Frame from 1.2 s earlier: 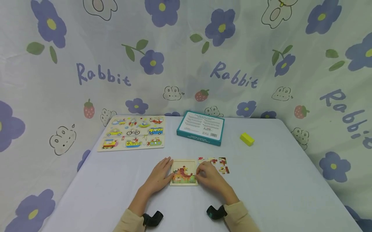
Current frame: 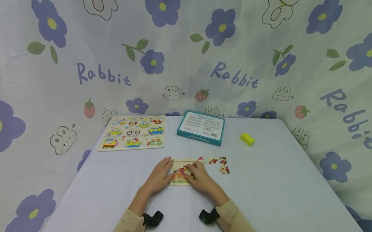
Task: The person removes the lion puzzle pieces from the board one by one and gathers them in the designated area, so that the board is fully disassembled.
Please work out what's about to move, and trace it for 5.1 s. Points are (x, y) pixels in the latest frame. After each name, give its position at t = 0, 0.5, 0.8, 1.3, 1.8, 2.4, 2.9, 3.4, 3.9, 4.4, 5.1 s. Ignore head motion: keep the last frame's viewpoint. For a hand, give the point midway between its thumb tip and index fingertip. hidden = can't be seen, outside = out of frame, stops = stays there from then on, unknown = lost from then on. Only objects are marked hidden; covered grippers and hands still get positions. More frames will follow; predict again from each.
red and cream lion center puzzle piece: (184, 172) (184, 172) (184, 172) (185, 171) (184, 171) (185, 171) (190, 170) (198, 169) (205, 168) (210, 168) (213, 169)
right hand: (181, 173) (180, 173) (180, 173) (180, 173) (180, 172) (183, 170) (187, 168) (195, 166) (202, 164) (207, 165) (210, 167)

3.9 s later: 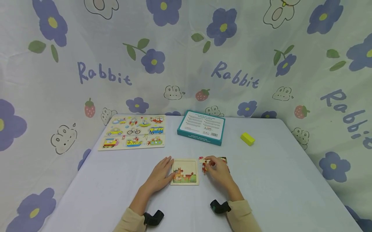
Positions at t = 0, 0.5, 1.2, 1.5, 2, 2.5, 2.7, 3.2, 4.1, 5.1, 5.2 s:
red and cream lion center puzzle piece: (206, 168) (211, 167) (214, 168) (213, 169) (214, 168) (214, 168) (214, 168) (214, 168) hidden (214, 170) (214, 170)
right hand: (203, 164) (208, 165) (211, 167) (211, 168) (213, 168) (211, 172) (211, 172) (211, 172) (205, 169) (183, 177) (182, 177)

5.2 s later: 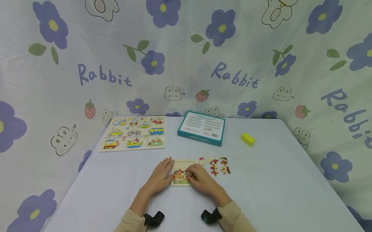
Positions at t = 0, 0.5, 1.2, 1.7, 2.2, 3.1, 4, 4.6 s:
cream lion tail side puzzle piece: (178, 172) (178, 172) (178, 172) (179, 172) (179, 172) (181, 171) (197, 166) (204, 167)
right hand: (182, 177) (177, 175) (176, 175) (176, 175) (178, 175) (181, 172) (196, 166) (202, 166)

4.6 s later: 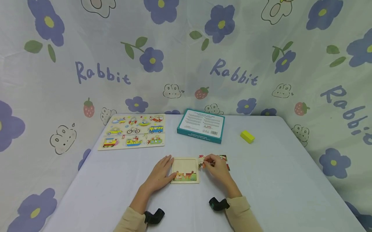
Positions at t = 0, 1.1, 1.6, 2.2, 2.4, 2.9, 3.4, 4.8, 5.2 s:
right hand: (202, 164) (202, 167) (200, 170) (199, 171) (196, 171) (190, 176) stops

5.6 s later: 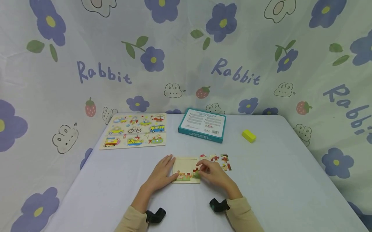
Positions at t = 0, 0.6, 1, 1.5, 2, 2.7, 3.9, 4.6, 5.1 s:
green and red corner puzzle piece: (197, 174) (204, 171) (212, 171) (220, 174) (226, 177) (230, 179) stops
right hand: (194, 172) (200, 169) (208, 169) (217, 172) (223, 174) (228, 177) (230, 178) (219, 172) (199, 173)

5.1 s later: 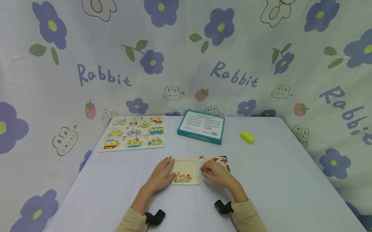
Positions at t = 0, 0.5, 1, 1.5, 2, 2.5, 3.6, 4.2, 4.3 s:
orange and green lion legs puzzle piece: (186, 179) (186, 179) (186, 179) (184, 179) (185, 179) (186, 178) (196, 176) (206, 172) (208, 172)
right hand: (199, 174) (187, 177) (184, 178) (183, 181) (183, 182) (183, 181) (195, 175) (205, 172) (207, 172)

